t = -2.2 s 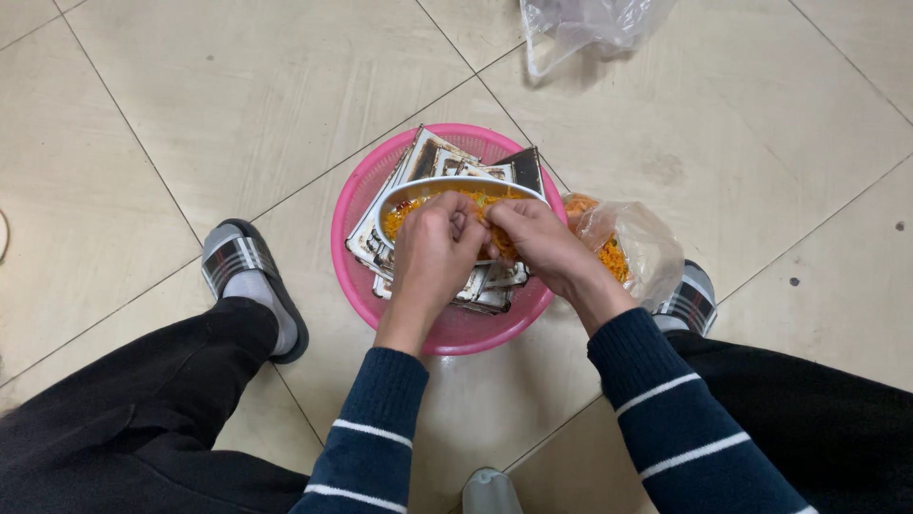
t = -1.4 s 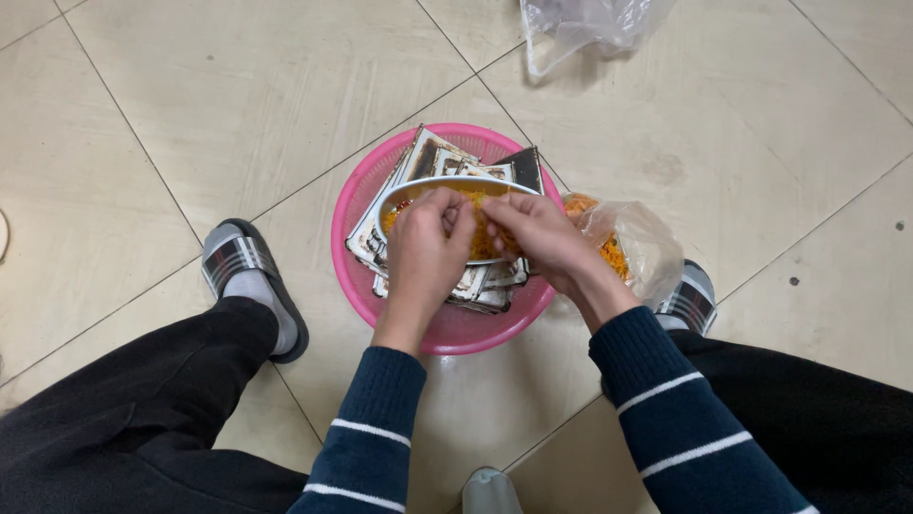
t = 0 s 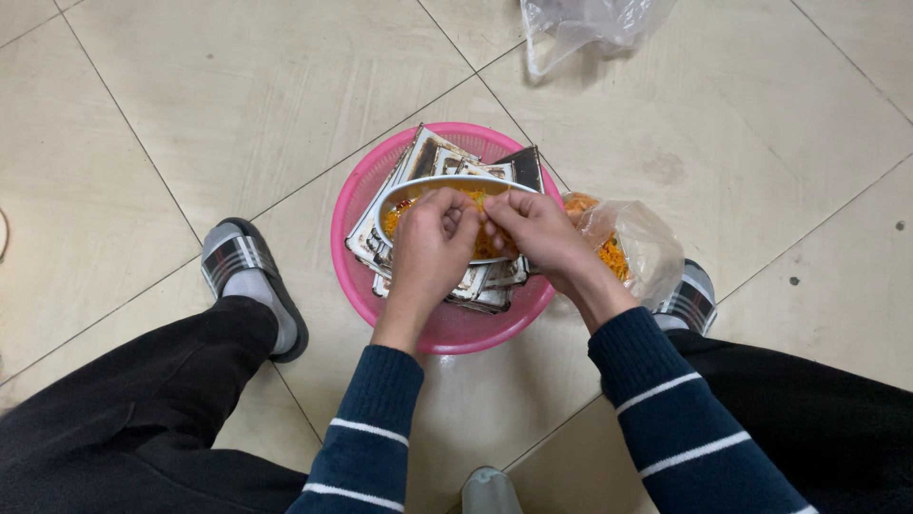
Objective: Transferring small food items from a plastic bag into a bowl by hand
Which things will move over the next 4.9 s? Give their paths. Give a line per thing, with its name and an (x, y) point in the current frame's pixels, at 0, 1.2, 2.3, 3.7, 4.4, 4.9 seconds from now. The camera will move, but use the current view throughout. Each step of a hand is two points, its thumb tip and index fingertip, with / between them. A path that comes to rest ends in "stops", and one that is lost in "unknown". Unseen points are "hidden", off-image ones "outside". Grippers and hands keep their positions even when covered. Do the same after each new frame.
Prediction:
handful of orange food strands: (499, 236) (500, 227) (504, 226) (508, 214) (509, 221) (518, 214)

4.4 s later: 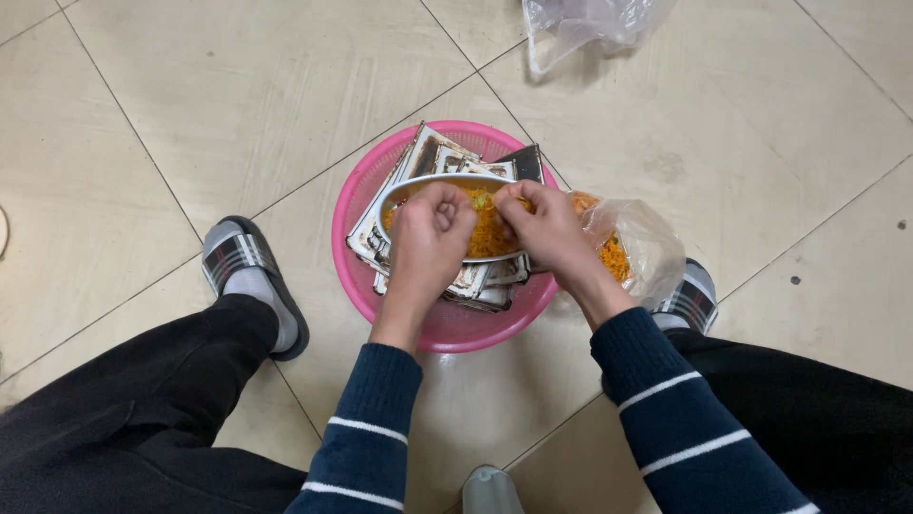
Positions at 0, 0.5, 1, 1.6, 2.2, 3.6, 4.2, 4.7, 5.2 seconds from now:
handful of orange food strands: (509, 218) (519, 211) (514, 213) (509, 215) (506, 225) (501, 231) (499, 236) (491, 222) (506, 214)
right hand: (497, 204)/(488, 208) (493, 210)/(487, 212) (493, 211)/(482, 209) (483, 210)/(478, 215) (498, 196)/(490, 214) (485, 202)/(485, 225) stops

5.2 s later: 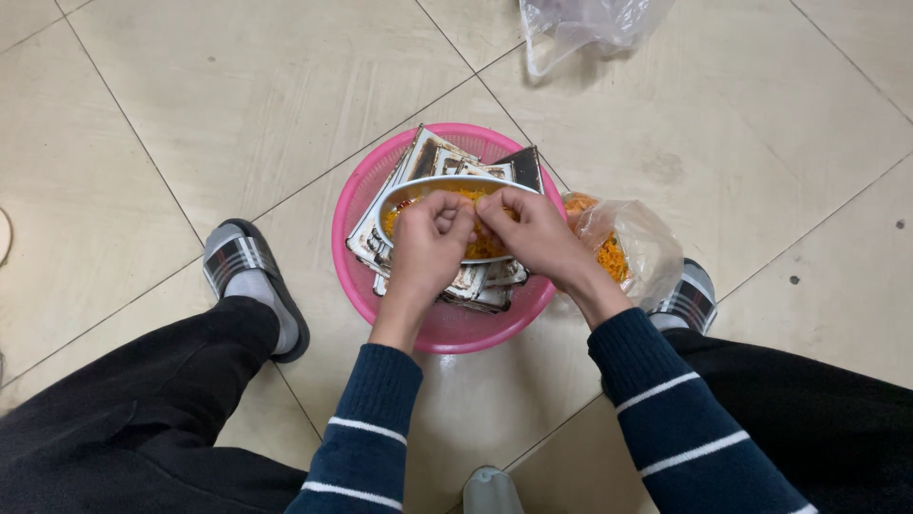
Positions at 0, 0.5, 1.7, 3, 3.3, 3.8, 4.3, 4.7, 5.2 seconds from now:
left hand: (468, 214)/(473, 210) (472, 213)/(476, 206) (462, 215)/(466, 205) (474, 219)/(474, 216) (473, 221)/(474, 221) (472, 217)/(471, 216) (449, 214)/(455, 213) (458, 219)/(454, 226) (494, 222)/(485, 204)
right hand: (480, 205)/(479, 228) (486, 203)/(479, 217) (488, 207)/(477, 215) (486, 200)/(479, 211) (485, 201)/(480, 209) (478, 210)/(477, 207) (499, 201)/(487, 205) (492, 204)/(497, 209) (522, 174)/(500, 180)

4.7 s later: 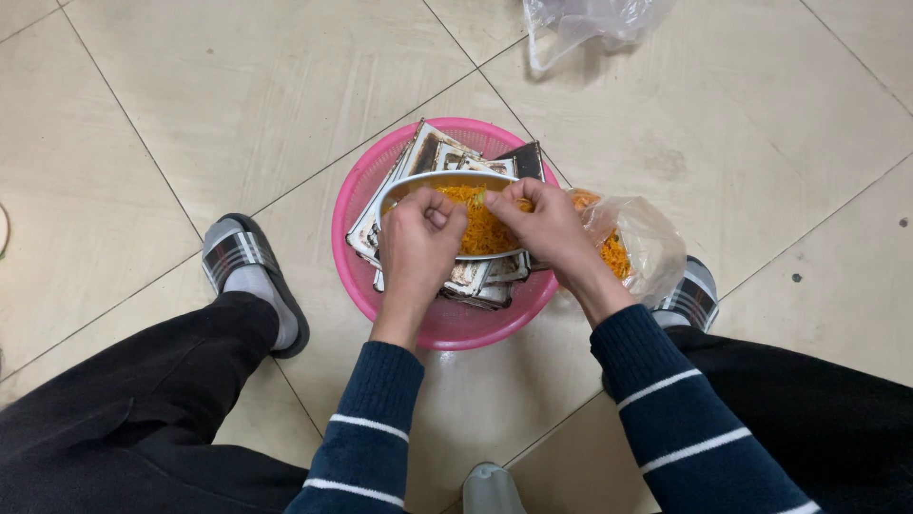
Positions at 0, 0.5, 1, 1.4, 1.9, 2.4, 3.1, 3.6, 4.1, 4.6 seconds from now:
handful of orange food strands: (521, 207) (511, 223) (507, 225) (509, 224) (505, 229) (499, 230) (501, 228) (502, 217) (506, 212) (508, 209)
left hand: (458, 217)/(454, 224) (495, 220)/(485, 202) (468, 217)/(475, 196) (463, 214)/(468, 192) (490, 229)/(496, 217) (478, 220)/(482, 215) (457, 205)/(462, 196) (453, 209)/(459, 199) (475, 211)/(474, 206) (468, 209)/(467, 207)
right hand: (492, 202)/(497, 207) (522, 172)/(500, 178) (512, 188)/(489, 190) (517, 185)/(491, 188) (506, 191)/(482, 197) (490, 201)/(478, 204) (495, 197)/(480, 210) (476, 216)/(473, 217) (481, 207)/(478, 209) (478, 211)/(477, 208)

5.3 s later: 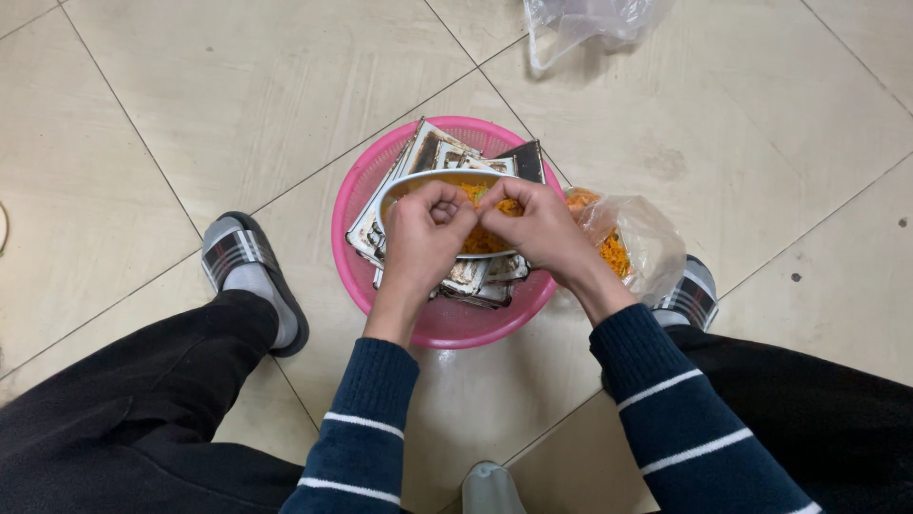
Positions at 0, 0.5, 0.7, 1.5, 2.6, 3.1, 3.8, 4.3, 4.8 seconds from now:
handful of orange food strands: (506, 208) (505, 209) (503, 212) (507, 207) (510, 202) (500, 207) (522, 192) (528, 192) (531, 194)
left hand: (469, 213)/(469, 211) (471, 216)/(471, 216) (467, 224)/(467, 223) (470, 225)/(470, 225) (470, 211)/(474, 206) (467, 220)/(468, 215) (451, 206)/(454, 196) (446, 209)/(448, 191) (448, 198)/(452, 198)
right hand: (479, 219)/(472, 210) (483, 224)/(482, 216) (479, 227)/(478, 221) (487, 212)/(482, 210) (488, 202)/(486, 205) (478, 212)/(485, 216) (506, 193)/(502, 193) stops

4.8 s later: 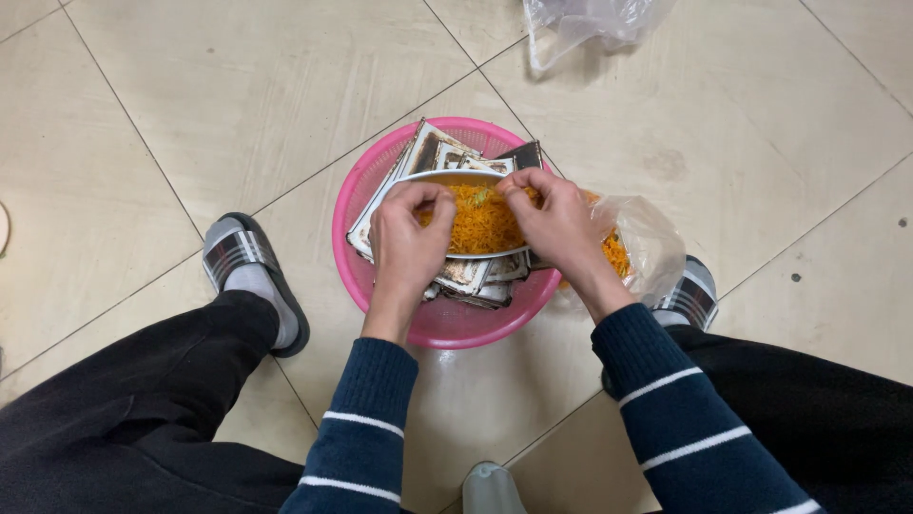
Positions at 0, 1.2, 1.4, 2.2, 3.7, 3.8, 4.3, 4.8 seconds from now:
handful of orange food strands: (529, 197) (517, 209) (515, 209) (523, 196) (502, 227) (501, 228) (494, 216) (491, 212)
left hand: (447, 201)/(450, 201) (449, 209)/(449, 194) (461, 202)/(462, 189) (436, 187)/(443, 180) (470, 233)/(475, 227) (473, 234)/(477, 226) (480, 226)/(478, 215) (486, 231)/(479, 214)
right hand: (507, 193)/(498, 192) (529, 187)/(503, 178) (527, 188)/(502, 178) (534, 167)/(513, 164) (517, 202)/(496, 202) (518, 200)/(496, 201) (502, 214)/(484, 208) (498, 207)/(488, 220)

